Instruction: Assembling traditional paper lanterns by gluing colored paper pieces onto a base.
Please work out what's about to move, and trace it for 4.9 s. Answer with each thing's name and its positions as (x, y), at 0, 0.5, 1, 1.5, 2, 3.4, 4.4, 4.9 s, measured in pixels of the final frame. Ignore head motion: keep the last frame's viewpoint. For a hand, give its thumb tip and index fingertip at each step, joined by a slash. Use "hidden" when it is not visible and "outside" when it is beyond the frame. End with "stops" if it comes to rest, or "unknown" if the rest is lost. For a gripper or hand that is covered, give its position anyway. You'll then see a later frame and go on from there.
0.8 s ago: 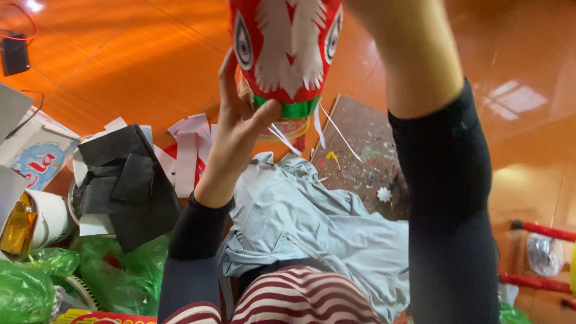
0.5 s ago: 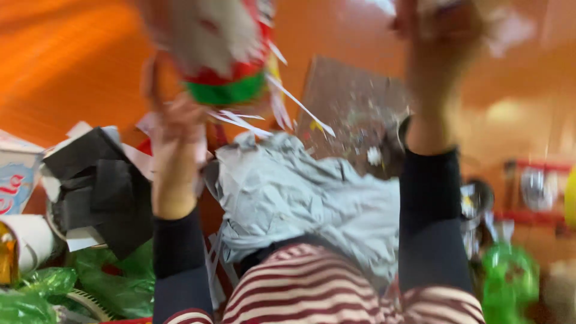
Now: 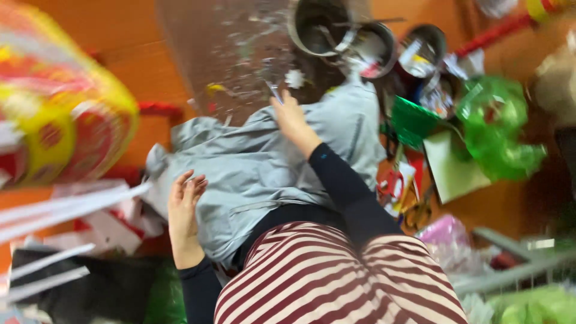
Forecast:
green plastic bag: (498, 126) (498, 126) (485, 124) (480, 110) (475, 121) (429, 116) (472, 118) (472, 118)
red pointed foil paper pieces: hidden hidden hidden hidden hidden hidden (397, 133) (336, 108)
slim blue craft tool: (275, 92) (305, 86) stops
shiny green foil sheet: (413, 122) (409, 107) (429, 126) stops
left hand: (192, 182)/(193, 172) (222, 162)/(224, 155) (236, 153)/(237, 146) (326, 181)/(336, 165) (324, 185)/(337, 167) (404, 122)/(425, 98) (398, 128)/(392, 120) (335, 104)/(336, 100)
right hand: (281, 113)/(274, 100) (396, 105)/(396, 107) (448, 141)/(439, 147) (433, 64)/(430, 76) (427, 131)/(436, 122) (438, 114)/(435, 114) (409, 132)/(406, 131) (453, 126)/(451, 128)

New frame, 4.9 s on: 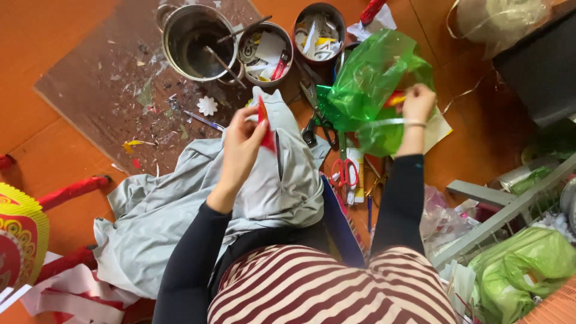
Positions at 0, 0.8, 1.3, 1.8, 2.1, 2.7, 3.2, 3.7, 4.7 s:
red pointed foil paper pieces: (265, 126) (220, 152) (224, 164) (212, 161) (225, 152) (231, 154) (214, 161) (194, 175) (224, 217)
left hand: (262, 123)/(263, 117) (214, 164)/(214, 149) (223, 187)/(212, 173) (217, 185)/(210, 182) (235, 178)/(230, 175) (235, 177)/(231, 174) (221, 175)/(213, 173) (204, 185)/(198, 181) (228, 217)/(231, 215)
right hand: (403, 90)/(402, 92) (371, 189)/(381, 170) (255, 177)/(250, 173) (257, 163)/(252, 162) (251, 166)/(244, 166) (253, 160)/(247, 158) (244, 170)/(238, 166) (238, 40)/(241, 24) (233, 214)/(224, 224)

